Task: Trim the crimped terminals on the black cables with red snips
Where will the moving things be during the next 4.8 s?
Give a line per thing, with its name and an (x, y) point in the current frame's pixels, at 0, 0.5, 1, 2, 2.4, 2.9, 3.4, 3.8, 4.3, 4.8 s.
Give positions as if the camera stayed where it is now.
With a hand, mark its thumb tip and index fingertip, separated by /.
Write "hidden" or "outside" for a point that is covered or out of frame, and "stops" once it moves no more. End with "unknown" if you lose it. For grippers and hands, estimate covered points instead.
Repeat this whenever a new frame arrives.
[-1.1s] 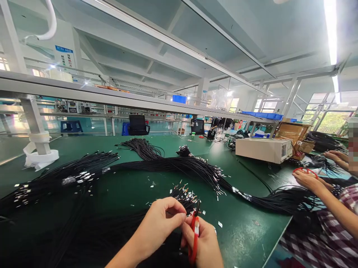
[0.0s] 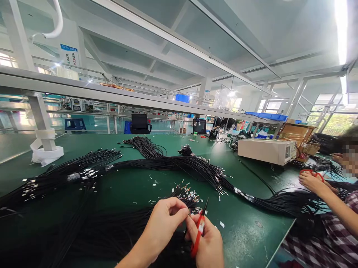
red-handled snips: (200, 226) (201, 226) (200, 227) (203, 226) (210, 222) (212, 219) (215, 227) (216, 232) (219, 240) (229, 232)
left hand: (190, 209)/(189, 216) (188, 209)/(188, 212) (191, 209)/(191, 216) (196, 210)/(192, 217) (199, 215)/(195, 221) (198, 215)/(197, 223) (195, 213)/(194, 222) (199, 216)/(197, 225) stops
right hand: (187, 215)/(186, 225) (188, 215)/(186, 224) (188, 215)/(186, 226) (190, 214)/(188, 225) (195, 215)/(195, 215) (201, 205)/(198, 221) unknown

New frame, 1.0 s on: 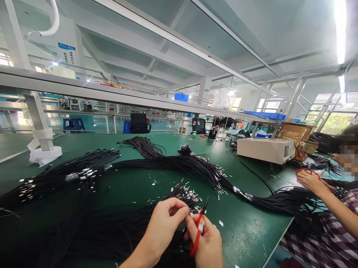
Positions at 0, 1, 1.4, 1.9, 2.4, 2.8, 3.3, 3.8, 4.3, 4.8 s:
red-handled snips: (199, 226) (202, 226) (208, 221) (211, 219) (213, 226) (215, 231) (218, 239) (228, 231) (237, 224) (239, 232)
black cable with terminals: (186, 223) (187, 221) (189, 220) (191, 221) (190, 220) (191, 222) (191, 222) (190, 223) (170, 207) hidden
left hand: (190, 208)/(190, 216) (195, 209)/(191, 217) (198, 214)/(194, 221) (197, 215)/(196, 223) (194, 213)/(193, 221) (198, 215)/(196, 224) (196, 216)/(196, 224) (196, 216)/(196, 227) (175, 203)/(175, 212) (175, 232)/(183, 236)
right hand: (187, 214)/(185, 225) (189, 214)/(186, 224) (193, 214)/(194, 214) (200, 205)/(197, 220) unknown

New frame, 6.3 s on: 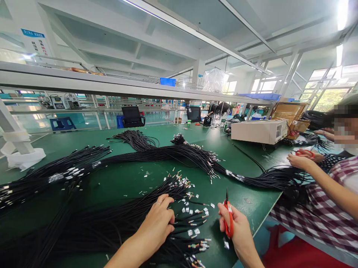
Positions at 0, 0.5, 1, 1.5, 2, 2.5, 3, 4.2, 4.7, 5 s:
red-handled snips: (228, 215) (227, 215) (228, 216) (229, 210) (195, 209) (194, 213) (195, 212) (193, 212) (191, 218) (188, 230)
black cable with terminals: hidden hidden (163, 209) (169, 208) (170, 209) (172, 216) (170, 215) (170, 211) (165, 203) (164, 202)
left hand: (171, 228)/(175, 229) (171, 230)/(176, 230) (162, 212)/(165, 213) (175, 209)/(172, 209) (179, 213)/(174, 211) (181, 219)/(179, 222) (177, 211)/(175, 224) (180, 208)/(177, 212) (178, 204)/(175, 207) (176, 200)/(175, 205)
right hand: (219, 203)/(220, 216) (219, 203)/(220, 216) (218, 203)/(219, 215) (215, 201)/(217, 213) (183, 201)/(183, 206) (182, 207)/(181, 212) (182, 207)/(181, 212) (182, 204)/(183, 207) (180, 207)/(182, 216) (182, 218)/(177, 232)

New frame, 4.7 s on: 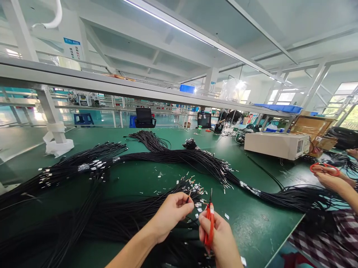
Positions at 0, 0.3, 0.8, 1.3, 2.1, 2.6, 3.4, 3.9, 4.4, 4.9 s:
red-handled snips: (209, 222) (207, 234) (205, 235) (203, 235) (202, 231) (204, 232) (213, 211) (214, 212) (212, 214) (206, 226)
black cable with terminals: (185, 203) (184, 202) (186, 203) (185, 204) (184, 203) (184, 201) (189, 206) (191, 207) (189, 208) (183, 201)
left hand: (198, 206)/(194, 209) (196, 202)/(193, 206) (196, 206)/(194, 207) (196, 204)/(194, 209) (195, 199)/(188, 210) (195, 202)/(191, 206) (198, 207)/(194, 210) (199, 208)/(197, 211) (200, 205)/(195, 215) (192, 195)/(191, 203)
right hand: (200, 210)/(199, 219) (203, 220)/(194, 234) (196, 222)/(192, 242) (191, 225)/(194, 240) (191, 223)/(197, 233) (192, 221)/(198, 234) (198, 203)/(198, 205) (199, 207)/(199, 208) (199, 207)/(199, 210) (197, 211)/(193, 225)

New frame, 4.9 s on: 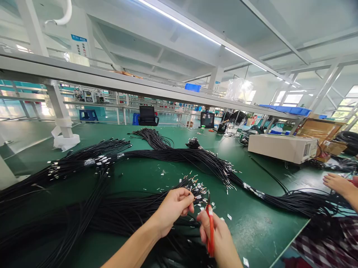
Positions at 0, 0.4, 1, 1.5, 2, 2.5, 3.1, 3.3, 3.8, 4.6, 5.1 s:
red-handled snips: (210, 225) (204, 230) (205, 228) (206, 226) (215, 213) (215, 210) (214, 214) (214, 210) (209, 230) (201, 235) (200, 234)
black cable with terminals: (187, 199) (188, 200) (187, 200) (187, 199) (188, 200) (191, 205) (192, 208) (191, 206) (186, 199) stops
left hand: (197, 194)/(195, 201) (198, 197)/(195, 205) (198, 198)/(193, 207) (198, 198)/(193, 205) (196, 198)/(192, 204) (201, 204)/(197, 210) (202, 207)/(195, 216) (202, 207)/(198, 210) (195, 197)/(190, 202) stops
right hand: (201, 210)/(196, 223) (193, 215)/(193, 233) (191, 218)/(199, 231) (192, 216)/(203, 226) (202, 205)/(207, 214) (200, 203)/(200, 206) (201, 207)/(200, 211) (200, 204)/(200, 208) (199, 212)/(196, 232) (187, 218)/(191, 240) (188, 219)/(194, 239)

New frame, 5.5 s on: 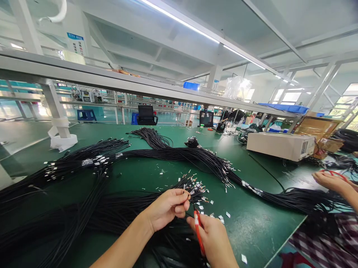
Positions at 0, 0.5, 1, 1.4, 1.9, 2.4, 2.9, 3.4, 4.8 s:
red-handled snips: (198, 227) (212, 208) (216, 207) (215, 212) (212, 216) (217, 205) (220, 210) (212, 212) (205, 214)
black cable with terminals: (183, 197) (188, 202) (192, 208) (192, 208) (193, 207) (189, 203) (192, 203) (191, 204) (188, 203)
left hand: (191, 195)/(189, 200) (195, 202)/(192, 206) (201, 212)/(197, 213) (201, 210)/(198, 210) (198, 210)/(199, 213) (198, 202)/(195, 210) (200, 206)/(197, 208) (199, 207)/(195, 208) (197, 203)/(195, 206)
right hand: (190, 219)/(199, 234) (197, 201)/(196, 202) (203, 200)/(199, 204) (202, 204)/(200, 211) (201, 209)/(204, 219) (213, 200)/(215, 210) (206, 202)/(202, 205) (200, 202)/(196, 203) (193, 205)/(191, 210)

